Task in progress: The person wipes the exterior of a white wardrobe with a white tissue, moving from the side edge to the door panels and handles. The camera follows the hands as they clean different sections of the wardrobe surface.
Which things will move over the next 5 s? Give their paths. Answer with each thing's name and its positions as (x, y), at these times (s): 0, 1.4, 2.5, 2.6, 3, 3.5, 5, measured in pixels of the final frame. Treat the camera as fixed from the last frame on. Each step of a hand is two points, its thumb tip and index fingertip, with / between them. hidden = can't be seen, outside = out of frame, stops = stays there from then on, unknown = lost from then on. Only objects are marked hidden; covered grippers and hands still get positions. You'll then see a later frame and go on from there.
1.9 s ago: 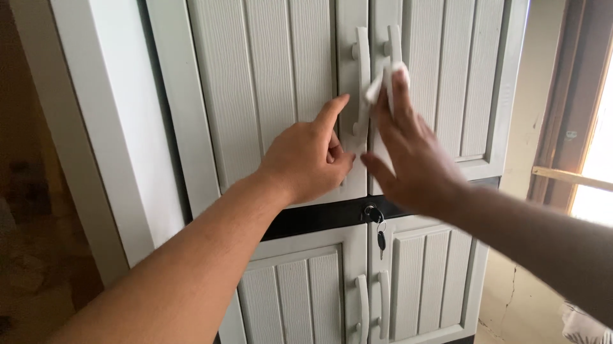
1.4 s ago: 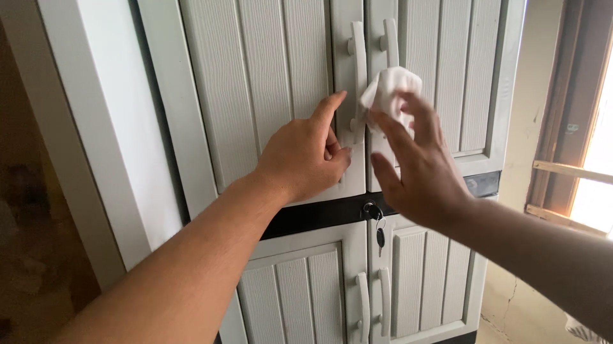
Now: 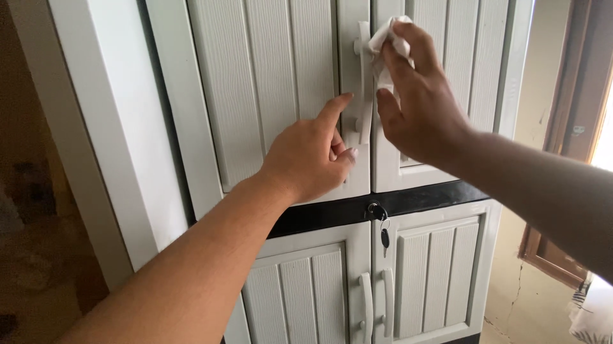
white tissue: (387, 41) (417, 49) (400, 112) (398, 126) (402, 109) (394, 133) (357, 43)
left hand: (346, 155)/(345, 96) (347, 158)/(346, 99) (345, 160)/(346, 106) (347, 161)/(347, 105) (346, 161)/(348, 111) (346, 161)/(348, 110) (320, 149)/(320, 87)
right hand: (386, 91)/(386, 39) (430, 59)/(429, 44) (403, 96)/(401, 111) (400, 117)/(403, 129) (403, 96)/(405, 106) (396, 127)/(403, 131) (359, 26)/(362, 25)

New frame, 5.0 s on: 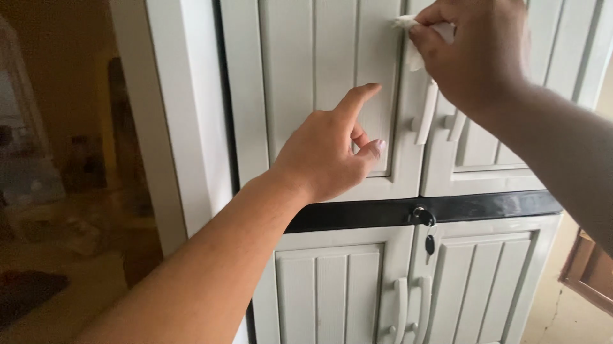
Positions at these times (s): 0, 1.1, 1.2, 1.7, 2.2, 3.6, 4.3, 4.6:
white tissue: (414, 43) (407, 68) (407, 86) (430, 78) (434, 51) (416, 153) (443, 166) (453, 149)
left hand: (369, 149)/(374, 86) (364, 154)/(365, 92) (366, 154)/(364, 92) (376, 154)/(374, 89) (399, 148)/(393, 88) (423, 169)/(416, 139) (448, 180)/(436, 188) (457, 178)/(447, 181)
right hand: (419, 25)/(423, 24) (415, 60)/(428, 76) (414, 81)/(425, 92) (450, 56)/(457, 62) (444, 30)/(444, 42) (426, 139)/(424, 153) (449, 162)/(444, 168) (460, 156)/(449, 161)

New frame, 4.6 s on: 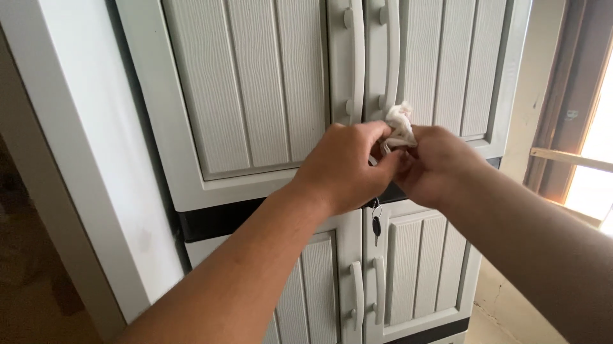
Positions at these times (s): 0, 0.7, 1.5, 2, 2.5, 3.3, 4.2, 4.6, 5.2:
white tissue: (398, 126) (396, 128) (431, 143) (392, 127) (384, 163) (456, 154) (405, 161) (401, 159) hidden
left hand: (399, 156)/(392, 159) (387, 147)/(387, 154) (359, 174)/(359, 176) (353, 174)/(356, 176) (364, 172)/(366, 173) (395, 165)/(396, 167) (383, 181)/(381, 187) (387, 183)/(390, 190) (415, 149)/(404, 167)
right hand: (408, 133)/(399, 139) (400, 136)/(400, 139) (445, 124)/(450, 132) (406, 122)/(404, 116) (394, 158)/(391, 151) (467, 148)/(460, 141) (416, 161)/(409, 150) (411, 157)/(402, 150) (416, 149)/(406, 148)

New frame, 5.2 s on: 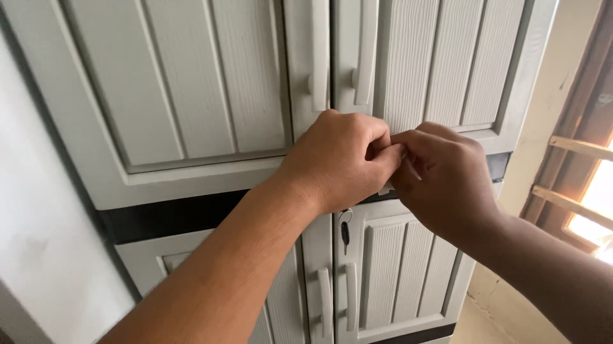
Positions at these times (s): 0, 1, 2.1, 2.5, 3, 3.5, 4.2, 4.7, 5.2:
white tissue: hidden (445, 166) (459, 139) (459, 140) (460, 142) (479, 133) outside (534, 1) (502, 108)
left hand: (391, 150)/(375, 175) (448, 143)/(440, 159) (460, 108)/(474, 76) (442, 117)/(457, 89) (451, 119)/(461, 96) (459, 118)/(465, 95) (468, 80)/(481, 30) (438, 88)/outside (429, 111)/(475, 32)
right hand: (396, 147)/(383, 145) (444, 155)/(440, 153) (481, 138)/(474, 132) (408, 162)/(411, 147) (479, 132)/(474, 128) (500, 125)/(493, 120) outside (550, 3)/outside (510, 121)/(506, 93)

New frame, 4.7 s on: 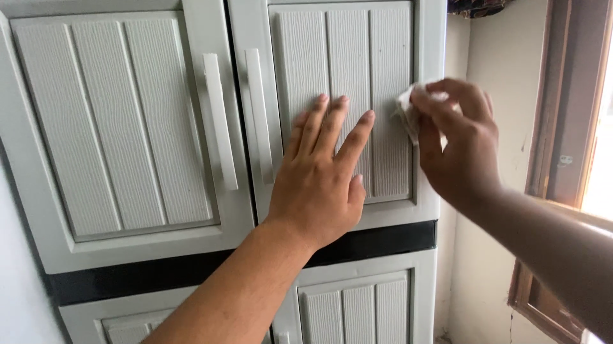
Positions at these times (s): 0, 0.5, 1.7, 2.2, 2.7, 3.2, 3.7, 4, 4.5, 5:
white tissue: (413, 110) (413, 185) (418, 84) (401, 21) (425, 141) (431, 55) (425, 144) (427, 129) (424, 99) (394, 150)
left hand: (348, 172)/(367, 113) (346, 190)/(362, 134) (349, 180)/(359, 121) (350, 178)/(361, 120) (355, 187)/(353, 134) (359, 185)/(361, 133) (364, 187)/(355, 132) (365, 185)/(358, 133) (363, 185)/(359, 132) (354, 193)/(359, 140)
right hand: (425, 111)/(415, 100) (423, 195)/(412, 174) (380, 132)/(413, 76) (378, 65)/(398, 0) (383, 193)/(420, 135) (399, 96)/(436, 43) (389, 187)/(423, 135) (391, 171)/(426, 119) (383, 146)/(416, 92) (370, 206)/(381, 148)

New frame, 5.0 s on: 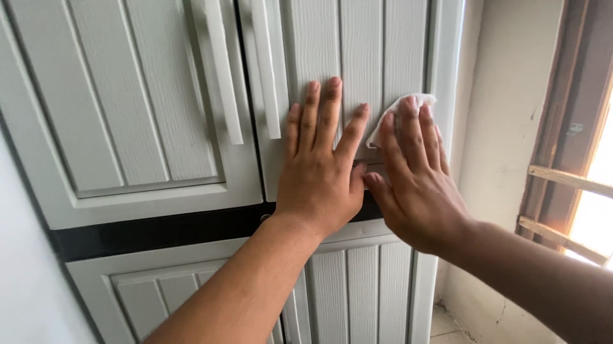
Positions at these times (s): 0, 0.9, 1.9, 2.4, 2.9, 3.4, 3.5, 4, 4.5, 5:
white tissue: (400, 117) (356, 8) (330, 38) (310, 37) outside outside outside outside outside outside
left hand: (357, 163)/(363, 106) (320, 136)/(320, 65) (305, 167)/(317, 112) (292, 143)/(299, 68) (287, 113)/(285, 24) (284, 106)/(280, 14) (289, 102)/(273, 9) (286, 101)/(271, 4) (287, 91)/outside (276, 87)/outside
right hand: (373, 176)/(386, 115) (327, 96)/(337, 12) (313, 141)/(310, 55) (312, 147)/(292, 79) (297, 81)/(271, 2) outside (266, 2)/outside outside outside outside

